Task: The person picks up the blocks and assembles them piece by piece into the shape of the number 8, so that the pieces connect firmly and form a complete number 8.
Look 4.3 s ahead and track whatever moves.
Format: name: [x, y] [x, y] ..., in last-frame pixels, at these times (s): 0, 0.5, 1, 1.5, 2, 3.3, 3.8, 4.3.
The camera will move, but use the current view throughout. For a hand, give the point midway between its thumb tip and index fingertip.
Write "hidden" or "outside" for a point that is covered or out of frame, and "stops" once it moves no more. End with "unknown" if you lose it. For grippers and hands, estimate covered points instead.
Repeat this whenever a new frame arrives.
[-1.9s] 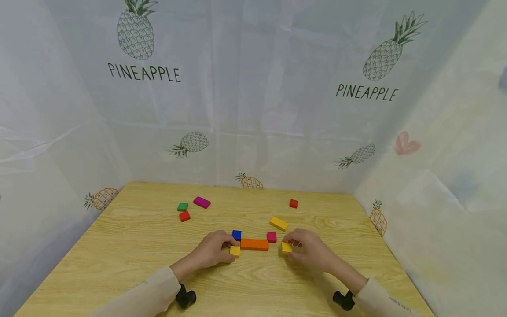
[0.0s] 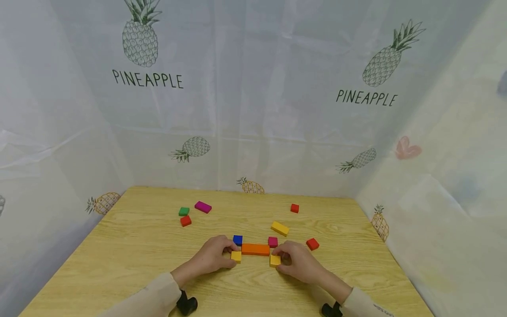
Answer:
right hand: [276, 266] [276, 266] [276, 265] [276, 265] [276, 265] [314, 244] [316, 248] [316, 249]

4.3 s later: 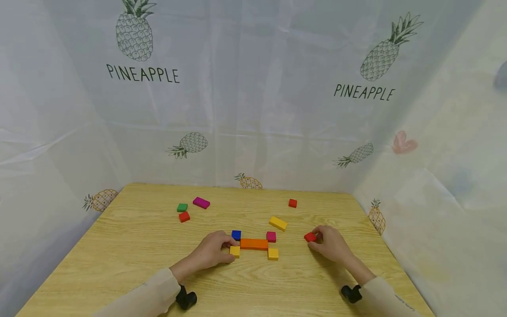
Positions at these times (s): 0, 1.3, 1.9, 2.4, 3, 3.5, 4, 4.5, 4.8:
small red square block: [311, 237] [304, 241] [287, 252] [275, 261] [270, 266] stops
right hand: [313, 243] [306, 247] [288, 258] [275, 268] [271, 274] stops

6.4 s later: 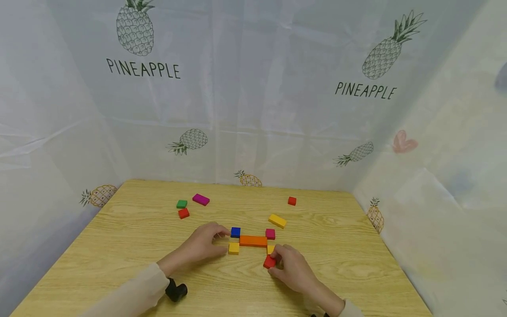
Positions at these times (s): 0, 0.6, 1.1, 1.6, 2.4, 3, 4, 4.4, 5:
small red square block: [183, 213] [183, 213] [183, 212] [183, 212] [186, 214] [199, 222] [228, 253] [232, 260] [233, 262]
left hand: [228, 247] [196, 219] [186, 213] [185, 215] [186, 219] [198, 227] [230, 261] [233, 268] [235, 270]

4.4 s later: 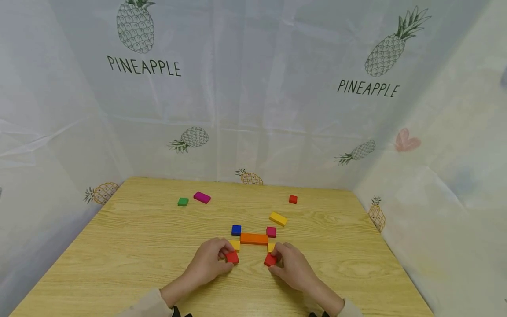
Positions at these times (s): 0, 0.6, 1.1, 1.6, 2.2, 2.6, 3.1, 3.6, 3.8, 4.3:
right hand: [272, 269] [272, 269] [272, 269] [271, 268] [271, 269] [271, 269] [271, 269] [273, 263] [280, 248] [284, 221]

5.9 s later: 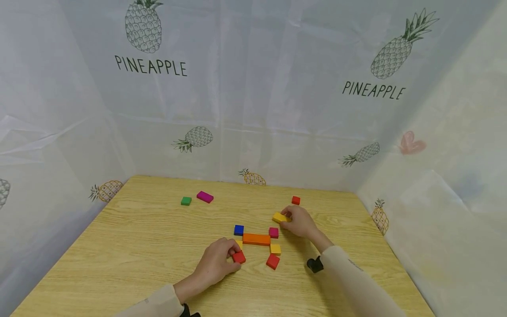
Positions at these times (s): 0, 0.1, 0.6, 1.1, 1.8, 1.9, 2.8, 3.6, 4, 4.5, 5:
yellow rectangular block: [280, 217] [280, 218] [275, 227] [267, 243] [256, 261] [256, 262] stops
right hand: [283, 223] [283, 223] [277, 232] [267, 250] [257, 267] [256, 268] stops

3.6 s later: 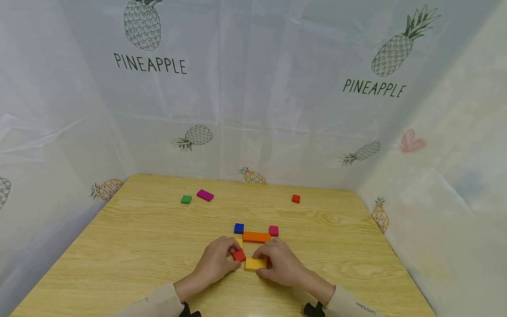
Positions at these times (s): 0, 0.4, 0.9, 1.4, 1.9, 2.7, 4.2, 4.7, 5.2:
small red square block: [296, 198] [296, 198] [296, 198] [296, 198] [296, 198] [296, 198] [296, 199] [294, 199] [285, 205]
right hand: [256, 271] [256, 271] [256, 271] [256, 271] [259, 253] [281, 211] [297, 200] [295, 202] [287, 207]

